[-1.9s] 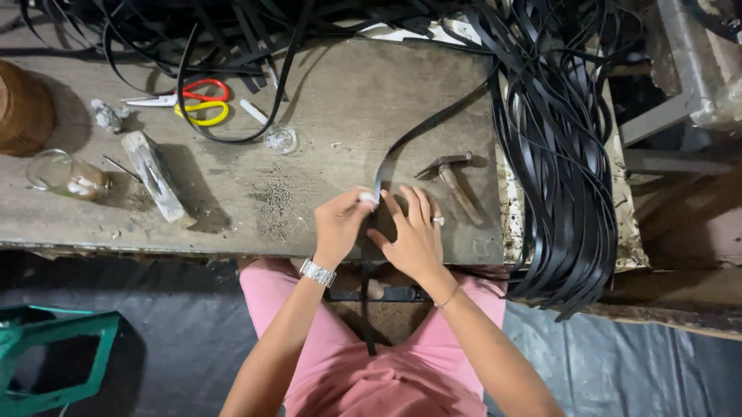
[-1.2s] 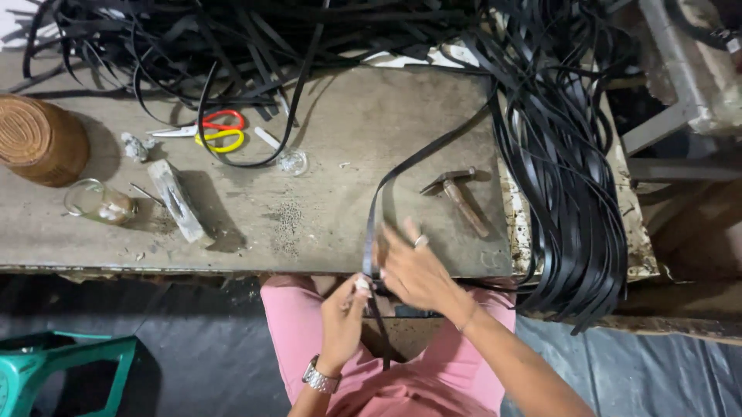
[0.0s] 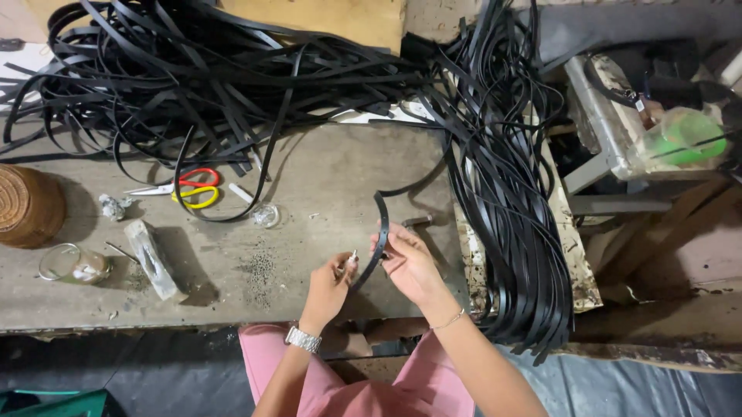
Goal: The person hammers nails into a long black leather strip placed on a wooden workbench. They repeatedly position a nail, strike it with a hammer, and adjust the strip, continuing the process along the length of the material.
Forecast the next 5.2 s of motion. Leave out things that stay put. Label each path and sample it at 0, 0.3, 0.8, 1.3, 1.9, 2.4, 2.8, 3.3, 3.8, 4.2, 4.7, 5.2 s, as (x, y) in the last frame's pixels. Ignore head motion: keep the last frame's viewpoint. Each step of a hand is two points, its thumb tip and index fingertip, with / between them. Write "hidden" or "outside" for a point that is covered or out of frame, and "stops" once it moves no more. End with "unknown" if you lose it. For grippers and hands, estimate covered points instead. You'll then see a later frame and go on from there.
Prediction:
long black leather strip: (380, 199) (387, 198) (384, 218) (390, 229) (390, 224) (377, 257) (345, 208) (197, 80) hidden hidden hidden hidden
left hand: (351, 261)/(353, 261) (347, 261)/(353, 247) (364, 293)/(371, 283) (358, 314)/(371, 301) (361, 288)/(375, 250) (370, 258)/(356, 248) (263, 210)/(269, 197) (35, 67)/(23, 59) (185, 142)/(197, 129) (364, 281)/(376, 275) (436, 308)/(449, 306) (446, 311)/(455, 312)
right hand: (389, 236)/(380, 222) (377, 237)/(371, 226) (378, 228)/(382, 236) (397, 232)/(380, 226) (385, 260)/(364, 248) (460, 293)/(458, 287) (492, 228)/(488, 223) (414, 77)/(409, 77) (399, 117)/(387, 121) (491, 283)/(491, 271) (504, 297)/(509, 294) (457, 292)/(459, 281)

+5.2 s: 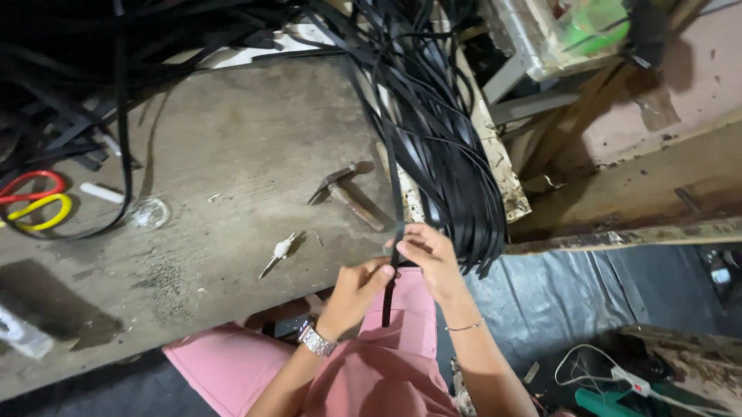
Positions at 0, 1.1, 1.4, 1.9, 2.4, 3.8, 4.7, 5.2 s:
long black leather strip: (394, 180) (220, 196) (224, 196) (217, 202) (224, 203) (256, 199) stops
metal punch with white wrapping: (282, 249) (309, 232) (281, 256) (263, 255) (246, 254) (245, 245) (261, 243) (264, 241)
left hand: (388, 269)/(398, 265) (283, 286)/(267, 267) (298, 279)/(279, 263) (268, 269)/(275, 264) (253, 260)/(243, 246) (259, 245)/(246, 236) (265, 247)/(259, 233) (268, 248)/(260, 232)
right hand: (396, 245)/(396, 232) (304, 241)/(310, 232) (279, 264)/(278, 252) (285, 270)/(278, 252) (288, 273)/(276, 248) (280, 282)/(272, 242) stops

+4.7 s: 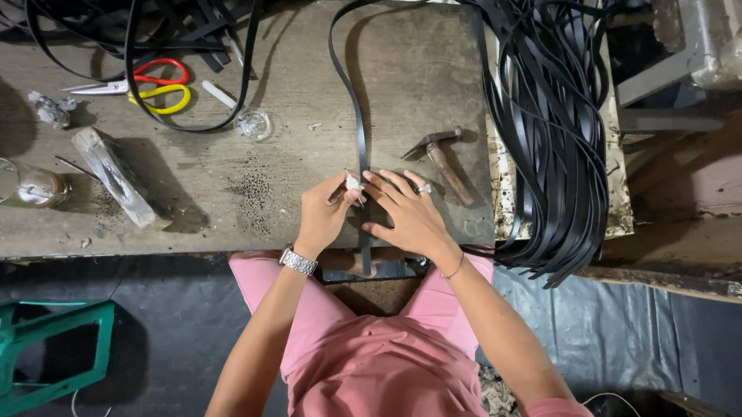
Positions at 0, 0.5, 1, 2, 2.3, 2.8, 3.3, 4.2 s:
metal punch with white wrapping: (352, 184) (354, 184) (364, 200) (371, 204) (370, 203) (369, 201) (353, 187) (363, 195)
small hammer with wooden handle: (443, 164) (443, 164) (443, 164) (413, 207) (407, 205) (438, 164) stops
left hand: (358, 189)/(354, 174) (358, 192)/(353, 173) (365, 204)/(363, 185) (368, 208)/(373, 192) (367, 207)/(370, 193) (366, 205)/(368, 188) (356, 192)/(350, 171) (362, 199)/(361, 183)
right hand: (361, 227)/(364, 187) (360, 228)/(363, 186) (363, 228)/(367, 187) (417, 225)/(422, 223) (412, 226)/(424, 234) (410, 191)/(418, 165) (362, 231)/(365, 194) (397, 196)/(406, 172)

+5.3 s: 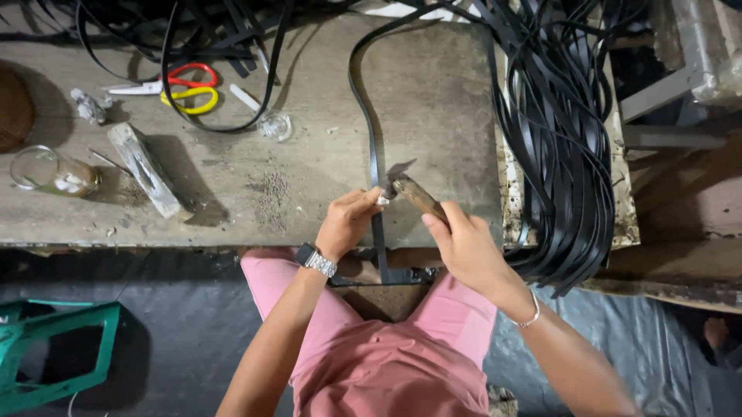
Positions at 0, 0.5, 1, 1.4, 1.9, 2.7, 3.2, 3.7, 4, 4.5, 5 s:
metal punch with white wrapping: (381, 200) (380, 199) (364, 185) (370, 186) (371, 187) (380, 194) (382, 195) (380, 196) (379, 194) (364, 181) (369, 184)
small hammer with wooden handle: (421, 199) (452, 166) (452, 166) (452, 166) (452, 166) (448, 174) (448, 199) (451, 170) stops
left hand: (379, 206)/(380, 192) (377, 203)/(379, 187) (364, 191)/(356, 172) (372, 191)/(367, 172) (373, 192)/(368, 172) (378, 199)/(381, 184) (382, 200)/(381, 186) (379, 198)/(380, 183) (376, 198)/(376, 180) (368, 189)/(359, 169) (373, 192)/(369, 172)
right hand: (429, 219)/(434, 221) (424, 188)/(430, 170) (377, 229)/(377, 193) (376, 229)/(379, 191) (377, 229)/(378, 190) (442, 192)/(455, 186) (438, 217)/(440, 211) (450, 185)/(465, 175) (386, 212)/(387, 181) (379, 225)/(379, 193) (378, 225)/(379, 193)

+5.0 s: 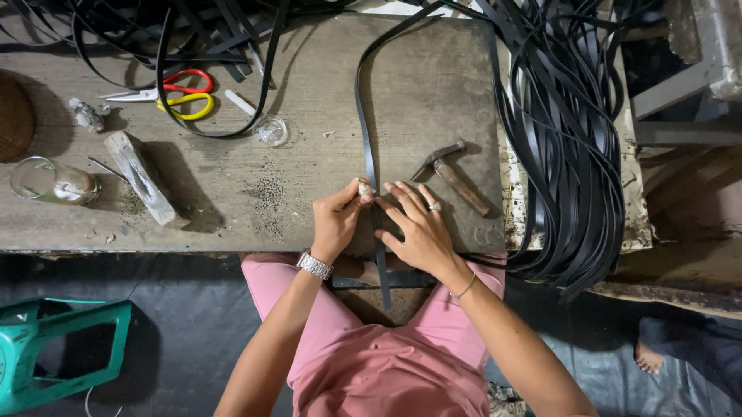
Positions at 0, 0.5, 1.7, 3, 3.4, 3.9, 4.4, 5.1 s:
metal punch with white wrapping: (365, 190) (373, 196) (380, 201) (361, 187) (361, 187) (371, 195) stops
small hammer with wooden handle: (452, 177) (452, 177) (412, 197) (452, 167) (452, 167) (452, 167) (431, 184) (431, 184)
left hand: (370, 197)/(365, 178) (378, 202)/(376, 185) (379, 207)/(379, 193) (365, 192)/(361, 176) (367, 193)/(364, 178) (373, 199)/(374, 184) (375, 202)/(376, 189) (373, 202)/(375, 191)
right hand: (374, 232)/(375, 199) (384, 220)/(388, 197) (417, 216)/(425, 204) (375, 232)/(374, 198) (375, 234)/(376, 201) (434, 186)/(437, 173) (432, 199)/(441, 203) (432, 195)/(441, 207)

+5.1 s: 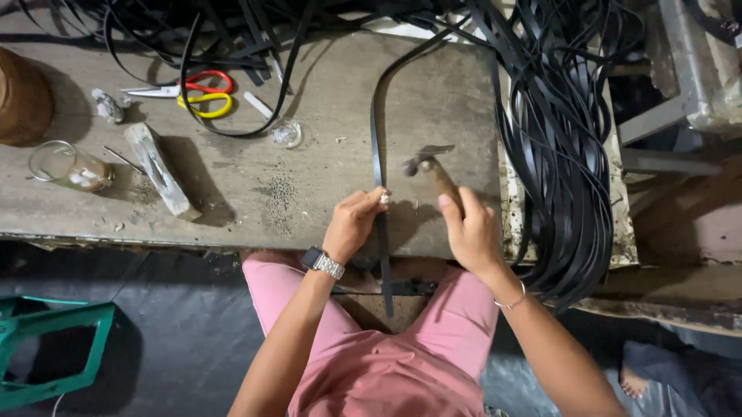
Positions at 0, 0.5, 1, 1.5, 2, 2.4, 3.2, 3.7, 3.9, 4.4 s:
metal punch with white wrapping: (384, 199) (384, 197) (370, 182) (373, 185) (381, 191) (382, 192) (381, 190) (381, 191) (366, 178) (364, 180)
small hammer with wooden handle: (443, 185) (455, 175) (455, 175) (455, 175) (459, 172) (419, 187) (469, 168) stops
left hand: (383, 204)/(385, 192) (385, 204)/(385, 188) (372, 187)/(367, 171) (371, 191)/(364, 170) (378, 197)/(379, 177) (382, 200)/(384, 180) (382, 196)/(384, 180) (383, 199)/(384, 178) (369, 182)/(370, 168) (370, 186)/(367, 169)
right hand: (443, 197)/(449, 210) (386, 218)/(390, 193) (382, 225)/(384, 196) (382, 226)/(384, 196) (455, 185)/(465, 186) (419, 206)/(427, 200) (479, 182)/(499, 166) (385, 215)/(388, 186) (379, 214)/(384, 187) (384, 210)/(382, 193)

